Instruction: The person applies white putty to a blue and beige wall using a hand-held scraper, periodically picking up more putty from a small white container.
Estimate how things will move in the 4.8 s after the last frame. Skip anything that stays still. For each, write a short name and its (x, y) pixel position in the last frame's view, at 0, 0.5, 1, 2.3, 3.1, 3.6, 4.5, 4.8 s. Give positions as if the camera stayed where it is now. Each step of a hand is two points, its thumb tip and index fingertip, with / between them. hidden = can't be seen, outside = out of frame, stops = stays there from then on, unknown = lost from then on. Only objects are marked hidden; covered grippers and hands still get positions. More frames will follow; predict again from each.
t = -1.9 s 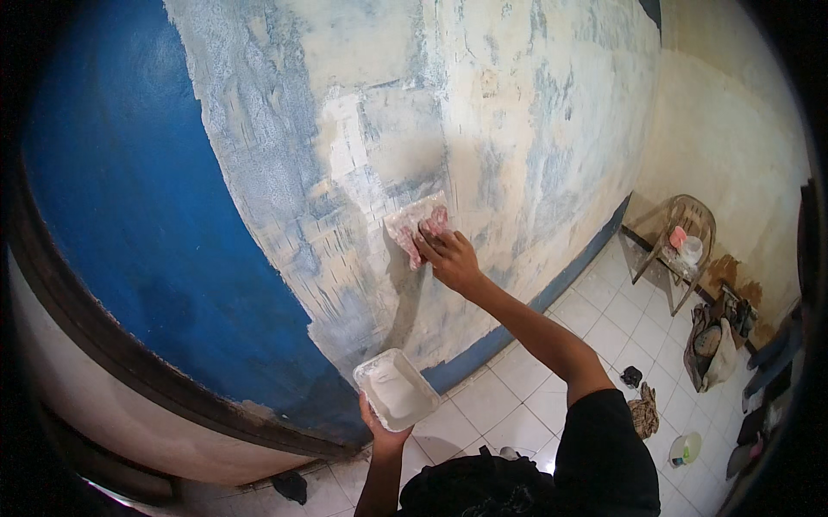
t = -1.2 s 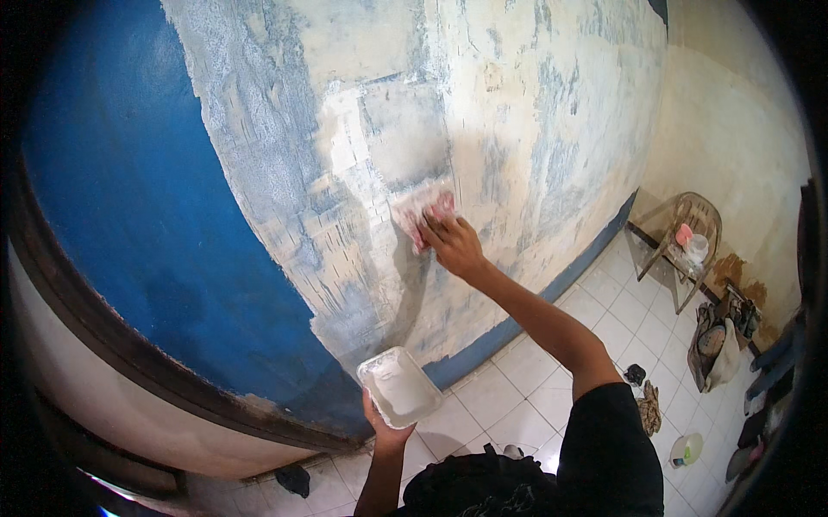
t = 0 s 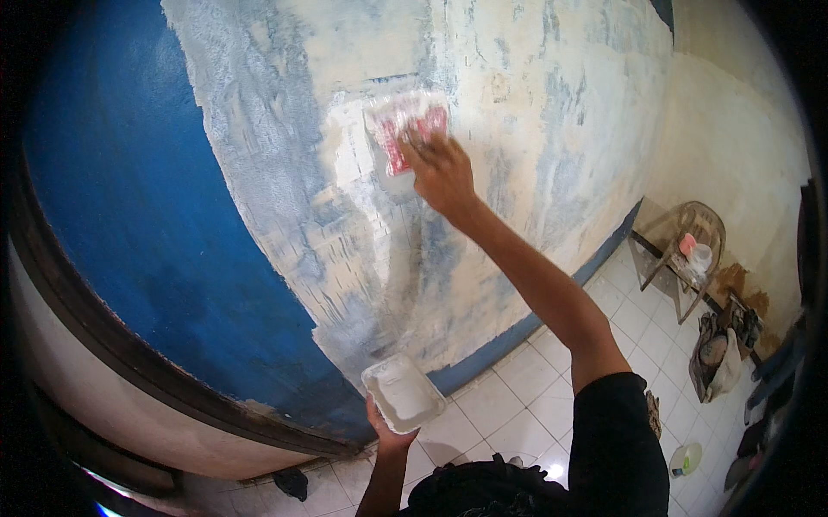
red putty scraper: (409, 128) (417, 118) (427, 206) (419, 142) (430, 201) (417, 153) (409, 156) (428, 184)
right hand: (421, 160)/(405, 139) (443, 156)/(421, 128) (441, 233)/(426, 219) (427, 167)/(413, 151) (442, 220)/(427, 209) (441, 185)/(420, 168) (420, 190)/(404, 173) (449, 207)/(430, 194)

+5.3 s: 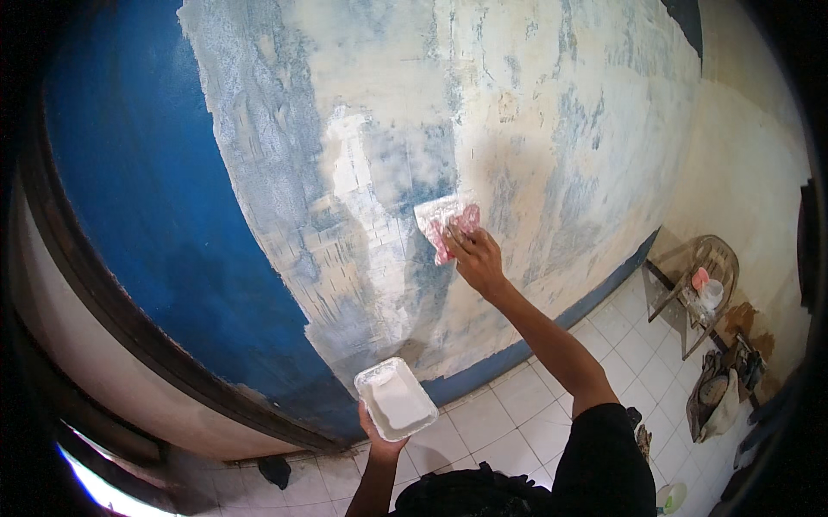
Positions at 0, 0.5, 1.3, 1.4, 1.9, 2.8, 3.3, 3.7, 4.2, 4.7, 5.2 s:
red putty scraper: (446, 224) (429, 196) (417, 220) (424, 251) (421, 223) (440, 234) (443, 314) (491, 386) (503, 401) (496, 400) (507, 377)
small white putty container: (396, 399) (405, 395) (395, 401) (390, 403) (389, 402) (379, 405) (386, 412) (437, 413) (473, 407) (477, 402) (467, 388)
left hand: (358, 401)/(387, 379) (369, 398)/(397, 376) (358, 401)/(387, 380) (353, 402)/(381, 383) (352, 401)/(384, 381) (344, 407)/(370, 387) (351, 409)/(379, 392) (406, 402)/(429, 389) (443, 396)/(468, 387) (450, 390)/(474, 380) (434, 380)/(459, 366)
right hand: (463, 245)/(447, 232) (435, 218)/(423, 205) (422, 246)/(410, 230) (432, 276)/(421, 263) (424, 252)/(413, 236) (452, 256)/(443, 239) (458, 338)/(446, 320) (496, 386)/(498, 384) (514, 400)/(516, 397) (502, 403)/(505, 395) (508, 385)/(509, 386)

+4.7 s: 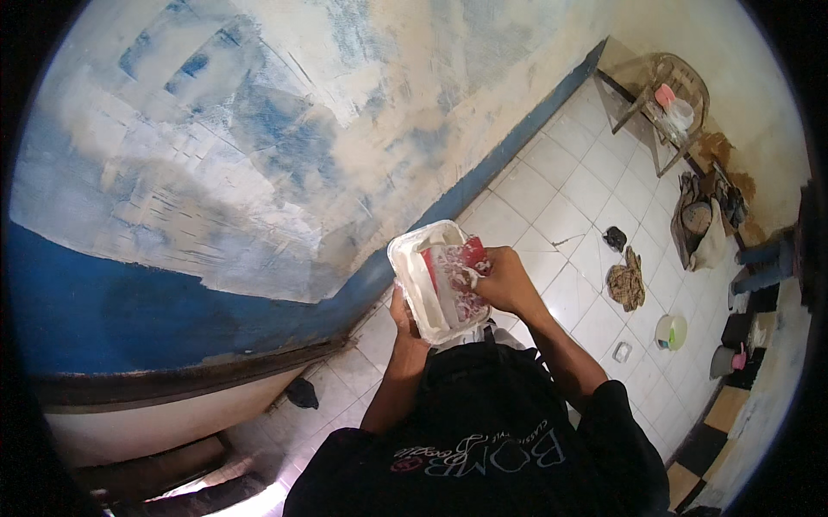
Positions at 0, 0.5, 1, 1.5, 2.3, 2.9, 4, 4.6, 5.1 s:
red putty scraper: (455, 279) (458, 250) (411, 228) outside (177, 6) (192, 1) (278, 101) (274, 103) outside
small white putty container: (433, 283) (414, 273) (360, 281) (293, 230) (327, 285) (344, 328) (343, 322) (346, 322) (342, 328)
left hand: (394, 280)/(422, 253) (366, 278)/(394, 245) (313, 303)/(334, 252) (244, 252)/(273, 206) (282, 300)/(306, 264) (298, 338)/(328, 297) stops
right hand: (464, 283)/(465, 267) (463, 261)/(466, 261) (433, 231)/(421, 229) (274, 14)/outside (222, 19)/(180, 7) (238, 33)/(193, 15) (306, 126)/(277, 115) (295, 128)/(276, 116) (235, 20)/(199, 11)

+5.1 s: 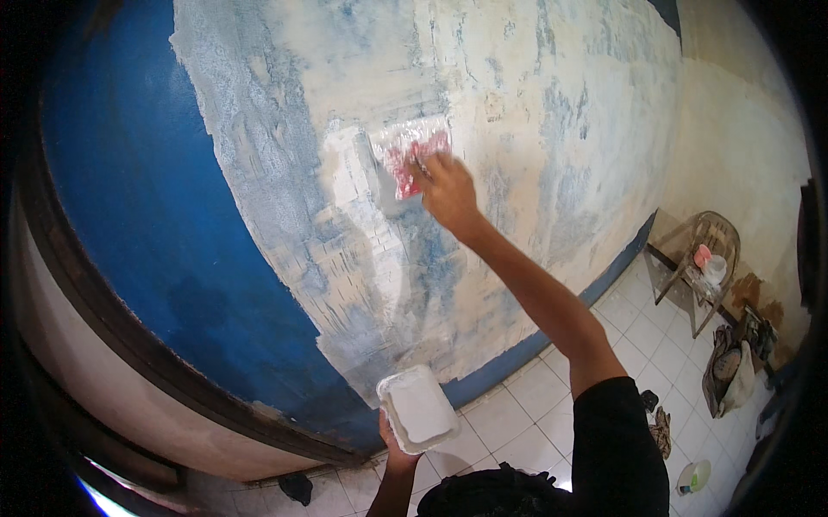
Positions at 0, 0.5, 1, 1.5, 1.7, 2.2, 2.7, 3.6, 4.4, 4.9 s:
red putty scraper: (411, 154) (418, 181) (422, 202) (428, 225) (393, 136) (428, 273) (442, 202) (476, 258) (470, 295) (425, 137)
left hand: (381, 407)/(413, 384) (382, 409)/(413, 387) (378, 407)/(407, 385) (383, 405)/(411, 385) (384, 404)/(412, 384) (373, 413)/(396, 394) (377, 405)/(404, 387) (384, 406)/(410, 389) (380, 414)/(403, 395) (384, 408)/(412, 387)
right hand: (430, 182)/(415, 165) (437, 207)/(419, 188) (434, 227)/(420, 211) (440, 250)/(429, 234) (410, 169)/(396, 151) (442, 297)/(431, 283) (445, 223)/(438, 208) (481, 280)/(472, 267) (474, 310)/(468, 301) (440, 163)/(430, 151)

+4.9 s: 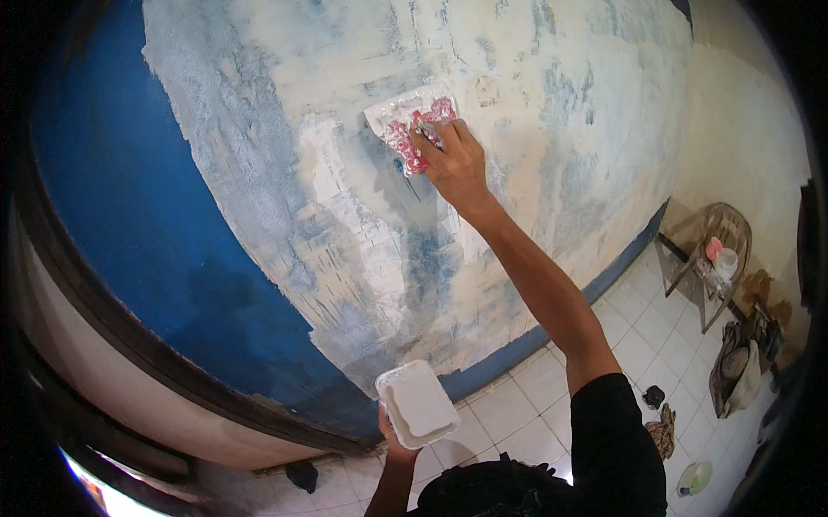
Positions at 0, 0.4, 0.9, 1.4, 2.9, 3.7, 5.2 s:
red putty scraper: (413, 125) (471, 271) (404, 139) (450, 271) (437, 234) (445, 258) (371, 71)
right hand: (430, 152)/(418, 140) (475, 291)/(469, 278) (413, 165)/(405, 151) (461, 292)/(452, 283) (446, 259)/(437, 245) (453, 279)/(445, 268) (384, 98)/(367, 77)

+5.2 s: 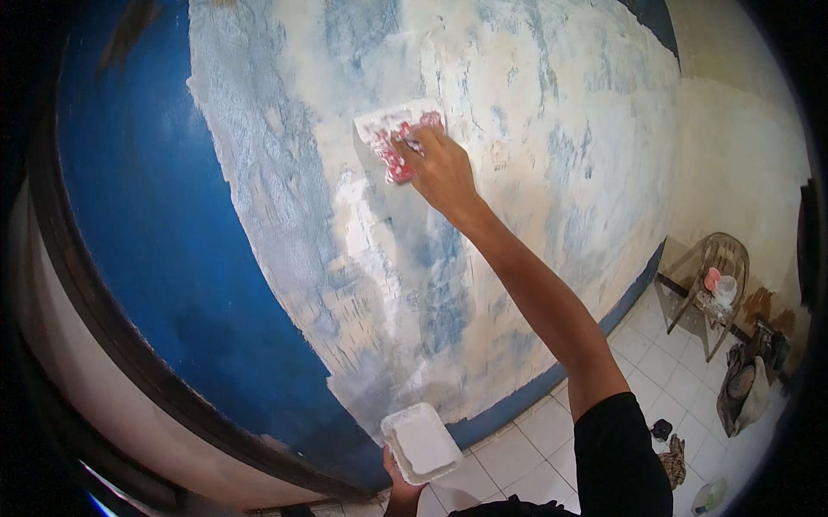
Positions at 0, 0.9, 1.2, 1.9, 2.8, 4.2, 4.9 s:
red putty scraper: (401, 137) (455, 315) (480, 324) (463, 310) (419, 143) (416, 167) (435, 257)
small white putty container: (420, 442) (419, 452) (419, 452) (418, 452) (411, 450) (393, 461) (394, 458)
left hand: (386, 444)/(412, 426) (383, 452)/(408, 434) (383, 451)/(408, 433) (383, 448)/(407, 432) (376, 448)/(401, 434) (356, 463)/(381, 444) (358, 458)/(384, 440)
right hand: (412, 162)/(398, 142) (464, 334)/(456, 320) (490, 328)/(487, 328) (485, 299)/(481, 313) (450, 106)/(454, 124) (432, 189)/(417, 175) (440, 287)/(432, 273)

